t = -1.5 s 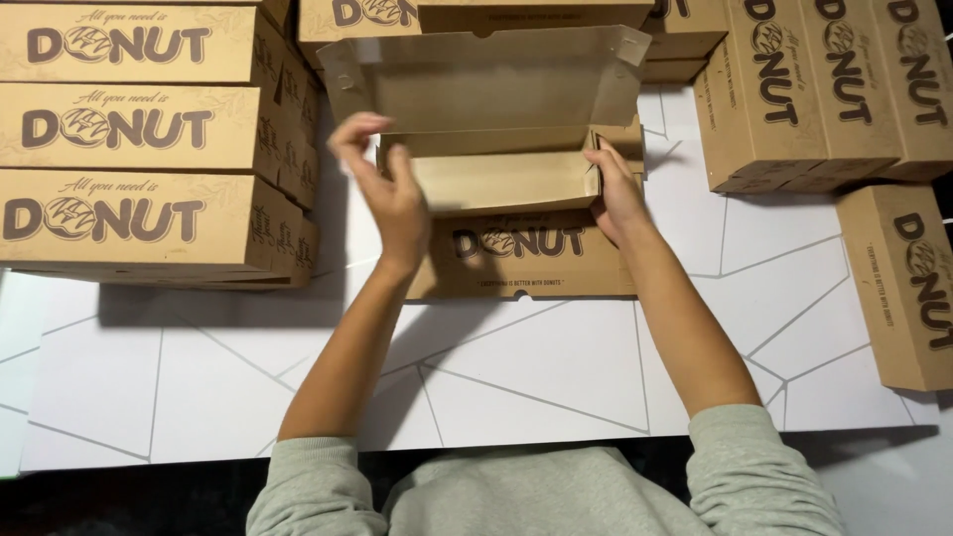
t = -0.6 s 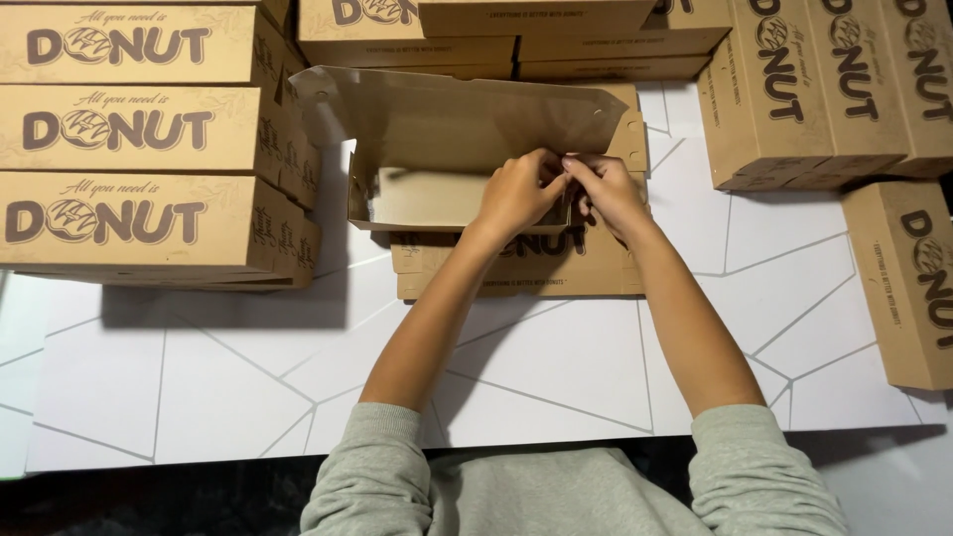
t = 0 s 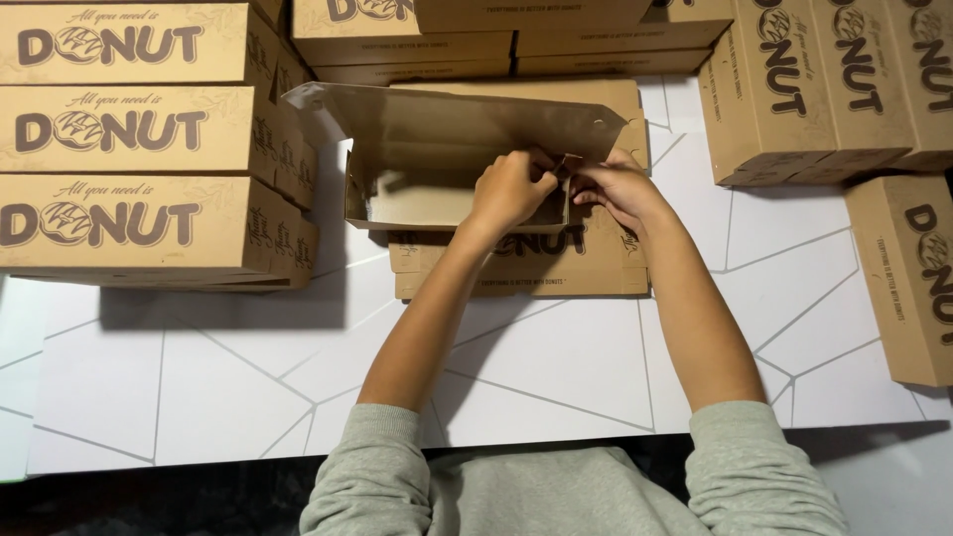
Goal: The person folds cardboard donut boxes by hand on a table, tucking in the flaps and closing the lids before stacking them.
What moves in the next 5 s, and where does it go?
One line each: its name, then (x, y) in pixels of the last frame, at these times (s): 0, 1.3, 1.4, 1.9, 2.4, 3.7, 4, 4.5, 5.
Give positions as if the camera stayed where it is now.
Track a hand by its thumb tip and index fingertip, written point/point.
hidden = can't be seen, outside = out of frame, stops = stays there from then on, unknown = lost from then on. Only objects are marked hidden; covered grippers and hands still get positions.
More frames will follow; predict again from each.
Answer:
brown cardboard donut box: (459, 161) (456, 156) (460, 157) (472, 167) (478, 155) (541, 163) stops
left hand: (550, 174)/(543, 169) (555, 173)/(556, 165) (561, 174)/(562, 165) (570, 190)/(562, 180) (366, 147)/(359, 163) (440, 183)/(425, 170) (420, 176)/(403, 169) (422, 170)/(422, 168) (419, 166)/(417, 155)
right hand: (569, 163)/(567, 153) (575, 159)/(573, 153) (578, 161)/(575, 152) (569, 161)/(574, 140) (586, 138)/(593, 141) (444, 186)/(436, 161) (432, 181)/(440, 171) (452, 184)/(459, 172) (464, 208)/(470, 183)

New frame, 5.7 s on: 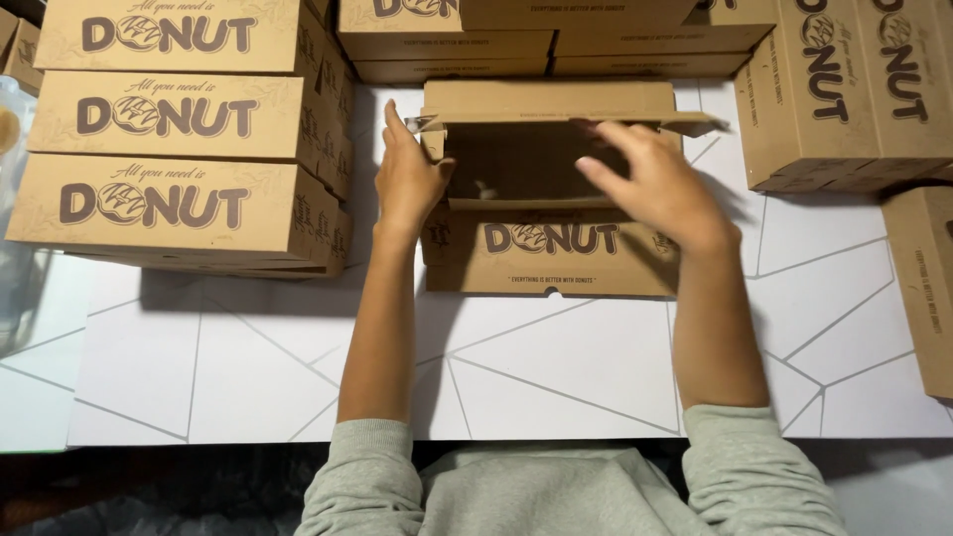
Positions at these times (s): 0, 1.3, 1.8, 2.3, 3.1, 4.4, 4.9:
brown cardboard donut box: (554, 161) (536, 139) (534, 137) (531, 139) (481, 150) (477, 150) (475, 145)
left hand: (447, 165)/(388, 105) (409, 99)/(403, 74) (416, 116)/(419, 88) (397, 127)/(419, 90) (621, 139)/(584, 153) (606, 144)/(593, 142) (596, 146)/(576, 148)
right hand: (580, 165)/(594, 138) (679, 82)/(687, 92) (663, 99)/(664, 59) (653, 110)/(644, 71) (601, 146)/(599, 103) (616, 146)/(615, 128) (611, 155)/(602, 134)

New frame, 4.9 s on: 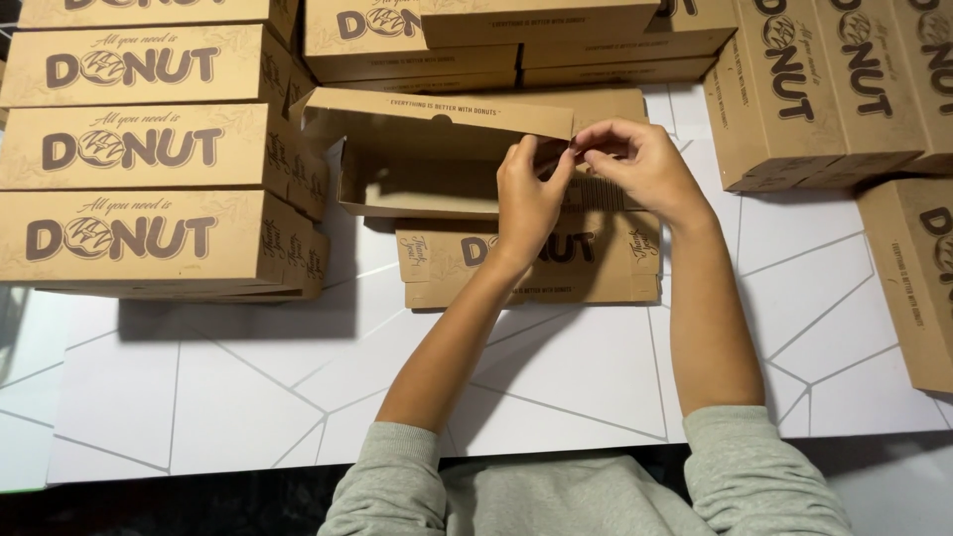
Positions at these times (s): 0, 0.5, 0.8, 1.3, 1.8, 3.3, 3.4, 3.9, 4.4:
brown cardboard donut box: (450, 156) (536, 138) (544, 129) (635, 153) (642, 152) (639, 155) (637, 155) (643, 155) (595, 160)
left hand: (568, 152)/(550, 154) (470, 129)/(482, 97) (407, 121)/(418, 105) (521, 152)/(526, 132) (531, 163)/(537, 146) (535, 157)/(528, 153) (535, 158)/(525, 156) (535, 166)/(530, 151) (483, 139)/(475, 98)
right hand: (584, 160)/(574, 140) (662, 120)/(674, 115) (669, 95)/(684, 107) (548, 160)/(553, 146) (549, 162)/(560, 139) (552, 157)/(553, 140) (545, 162)/(549, 143) (552, 159)/(556, 141) (540, 178)/(521, 141)

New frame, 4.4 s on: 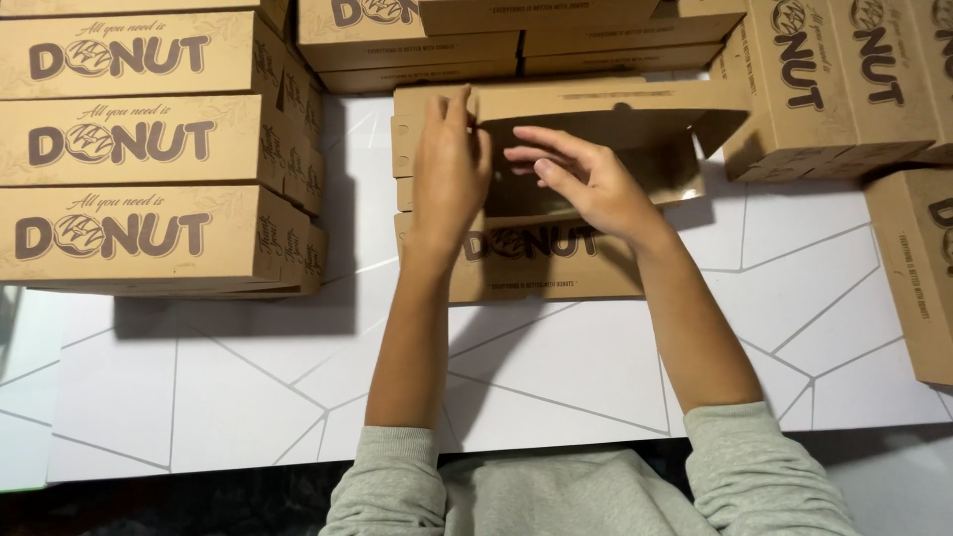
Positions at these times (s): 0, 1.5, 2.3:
brown cardboard donut box: (593, 149) (516, 145) (522, 148)
left hand: (478, 128)/(469, 85) (379, 146)/(397, 103) (494, 140)/(478, 111)
right hand: (536, 167)/(517, 130) (654, 137)/(626, 108) (543, 156)/(554, 124)

